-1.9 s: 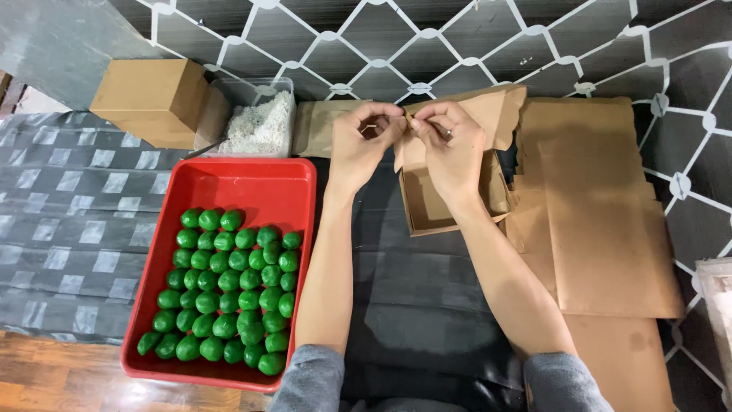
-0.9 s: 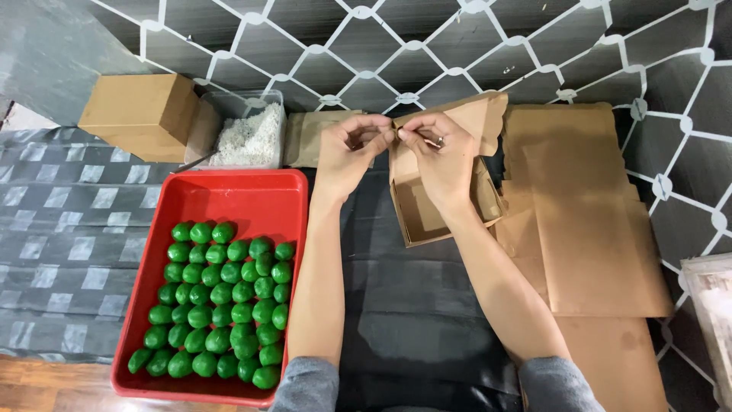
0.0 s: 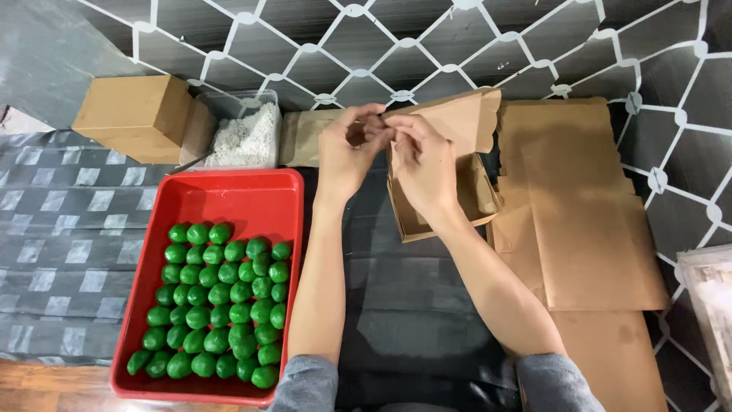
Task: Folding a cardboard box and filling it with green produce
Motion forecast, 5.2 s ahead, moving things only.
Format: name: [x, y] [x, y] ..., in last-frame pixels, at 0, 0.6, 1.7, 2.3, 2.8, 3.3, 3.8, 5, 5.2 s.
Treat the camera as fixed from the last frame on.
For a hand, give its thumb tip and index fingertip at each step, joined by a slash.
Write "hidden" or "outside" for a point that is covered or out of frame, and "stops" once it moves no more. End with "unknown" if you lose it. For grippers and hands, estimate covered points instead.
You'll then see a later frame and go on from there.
small brown cardboard box with hinged lid: [441, 172] [427, 167] [402, 178] [403, 167] [406, 161] [404, 162] [405, 164] [403, 160] [424, 151]
left hand: [390, 129]/[383, 107] [367, 125]/[377, 112] [489, 123]/[476, 120] [453, 120]/[447, 114] [451, 119]/[455, 117] [458, 120]/[454, 120] [461, 123]/[457, 122] [453, 133]/[459, 128] [435, 121]/[428, 107]
right hand: [402, 136]/[388, 123] [462, 115]/[465, 86] [485, 128]/[463, 94] [465, 114]/[466, 92] [466, 115]/[476, 94] [464, 119]/[472, 97] [464, 120]/[474, 100] [461, 118]/[459, 96] [487, 101]/[479, 84]

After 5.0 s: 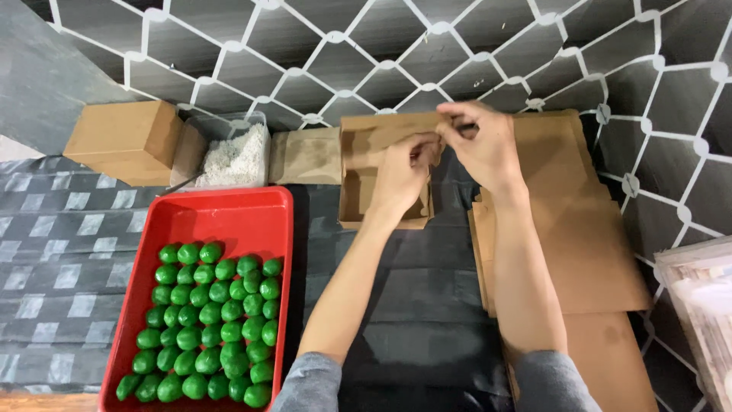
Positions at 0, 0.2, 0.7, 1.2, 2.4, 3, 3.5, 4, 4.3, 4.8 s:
small brown cardboard box with hinged lid: [388, 172] [407, 162] [407, 165] [406, 163] [405, 170] [401, 171] stops
green lime: [247, 265] [247, 265] [247, 265] [247, 265] [247, 265] [247, 265] [247, 265] [247, 260] [249, 249] [345, 121]
left hand: [435, 144]/[440, 139] [414, 133]/[408, 121] [358, 118]/[353, 137] [372, 149]/[362, 152] [366, 154]/[354, 127] [326, 138]/[308, 109] [255, 252]/[251, 236] [254, 266]/[256, 252] [252, 258]/[264, 252] [341, 123]/[354, 101]
right hand: [441, 130]/[438, 110] [464, 114]/[456, 98] [451, 124]/[449, 136] [439, 159]/[450, 128] [437, 172]/[442, 120] [441, 172]/[431, 146] [438, 172]/[432, 146] [433, 176]/[429, 148] [437, 177]/[431, 147] [435, 153]/[422, 126]

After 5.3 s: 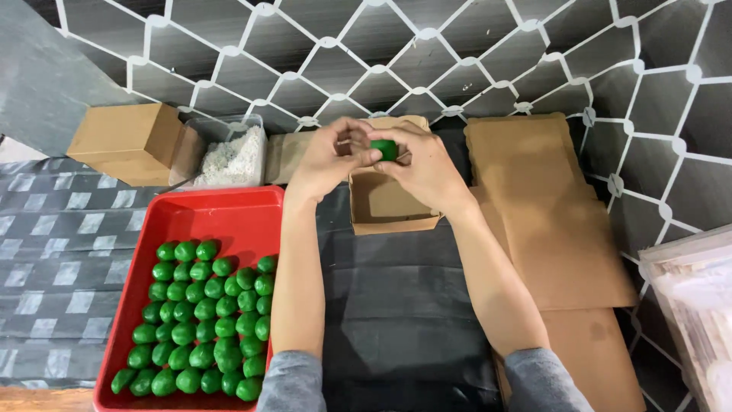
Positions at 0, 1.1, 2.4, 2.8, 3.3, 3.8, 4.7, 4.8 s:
brown paper liner sheet: [288, 156] [288, 156] [304, 149] [313, 153] [379, 107] [401, 180] [378, 195] [377, 195]
green lime: [383, 150] [366, 156] [243, 237] stops
left hand: [380, 158]/[372, 133] [371, 156]/[359, 132] [317, 173]/[317, 171] [301, 145]/[308, 149] [350, 120]/[347, 92] [355, 137]/[333, 141] [357, 161]/[344, 140] [359, 162]/[346, 138]
right hand: [376, 165]/[367, 132] [364, 175]/[364, 138] [426, 148]/[419, 123] [426, 144]/[420, 119] [411, 126]/[416, 96] [436, 158]/[421, 152] [399, 201]/[400, 209] [392, 201]/[402, 214]

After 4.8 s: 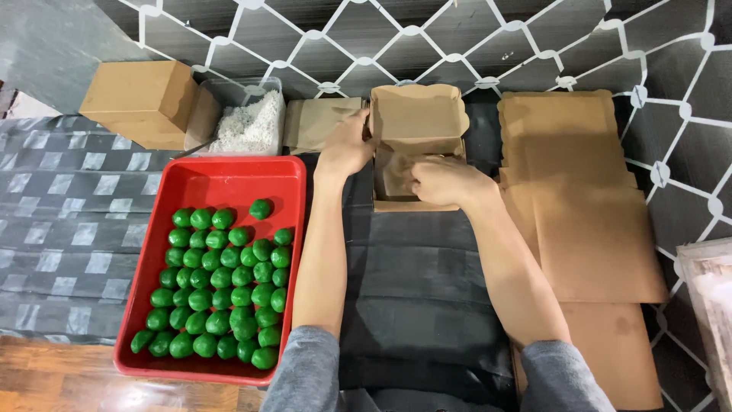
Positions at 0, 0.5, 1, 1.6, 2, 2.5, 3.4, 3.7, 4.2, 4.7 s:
brown paper liner sheet: [401, 173] [414, 171] [423, 174] [425, 171] [423, 171] [419, 171] [418, 175] [414, 176] [418, 175] [412, 187]
left hand: [382, 136]/[369, 109] [379, 138]/[368, 108] [390, 146]/[394, 134] [437, 193]/[430, 199] [466, 201]/[439, 207] [471, 193]/[443, 197] [354, 139]/[331, 113] [380, 165]/[362, 168] [383, 182]/[363, 172] [309, 116]/[278, 115]
right hand: [416, 180]/[425, 194] [383, 190]/[395, 182] [445, 125]/[450, 123] [466, 167]/[458, 153] [461, 166]/[458, 161] [466, 164]/[459, 156] [431, 148]/[423, 142] [399, 190]/[391, 179] [394, 196]/[398, 185] [421, 159]/[415, 128]

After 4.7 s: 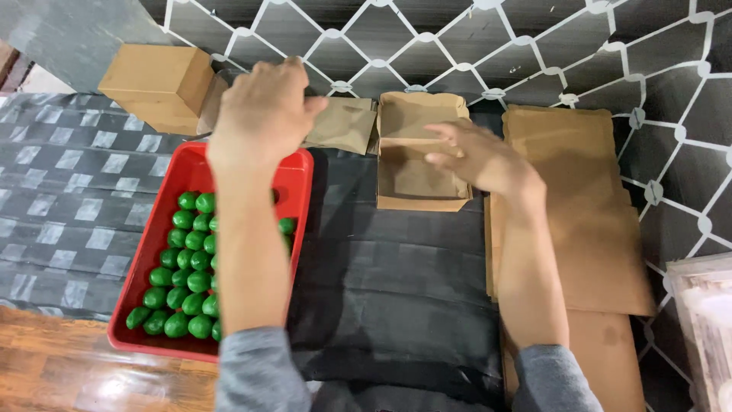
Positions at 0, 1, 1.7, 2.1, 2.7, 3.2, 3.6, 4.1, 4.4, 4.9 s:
green lime: [272, 196] [271, 178] [443, 118] [417, 145] [403, 166] [392, 165] stops
left hand: [326, 105]/[296, 102] [276, 191]/[272, 179] [429, 110]/[428, 87] [382, 132]/[373, 118] [390, 165]/[376, 123] [387, 163]/[377, 122] [383, 161]/[376, 122] [388, 166]/[381, 122] [390, 164]/[378, 125] [390, 147]/[371, 126]
right hand: [430, 157]/[426, 128] [465, 166]/[461, 127] [428, 136]/[429, 91] [415, 153]/[408, 132] [412, 174]/[423, 170] [403, 172]/[415, 176] [404, 173]/[410, 176] [403, 174]/[406, 174] [406, 162]/[410, 166] [274, 208]/[275, 208]

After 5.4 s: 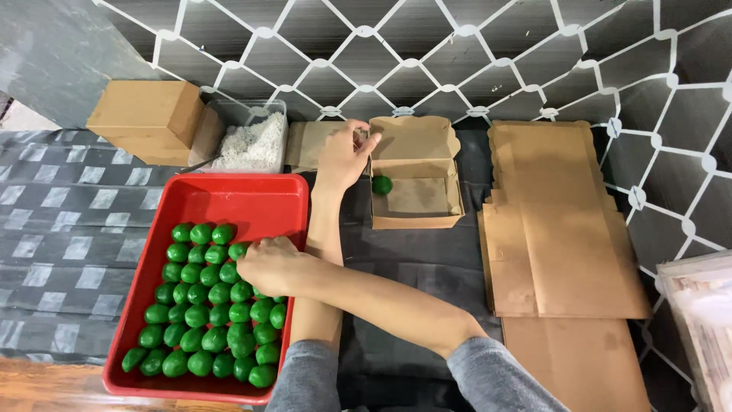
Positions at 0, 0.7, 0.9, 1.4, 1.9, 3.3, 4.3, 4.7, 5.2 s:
green lime: [262, 254] [257, 235] [339, 180] [412, 161] [406, 186] stops
green lime: [285, 253] [285, 253] [285, 253] [285, 253] [285, 253] [285, 253] [286, 213] [430, 162] [425, 183]
left hand: [379, 136]/[370, 131] [377, 140]/[367, 131] [373, 136]/[363, 126] [377, 153]/[361, 145] [387, 175]/[369, 167] [388, 158]/[361, 142] [393, 151]/[373, 128] [397, 177]/[376, 135] [389, 189]/[385, 142]
right hand: [264, 277]/[258, 271] [266, 253]/[233, 233] [340, 204]/[320, 164] [413, 159]/[404, 149] [413, 184]/[417, 177] [307, 213]/[302, 208] [294, 234]/[264, 232] [430, 179]/[423, 149] [430, 189]/[426, 175]

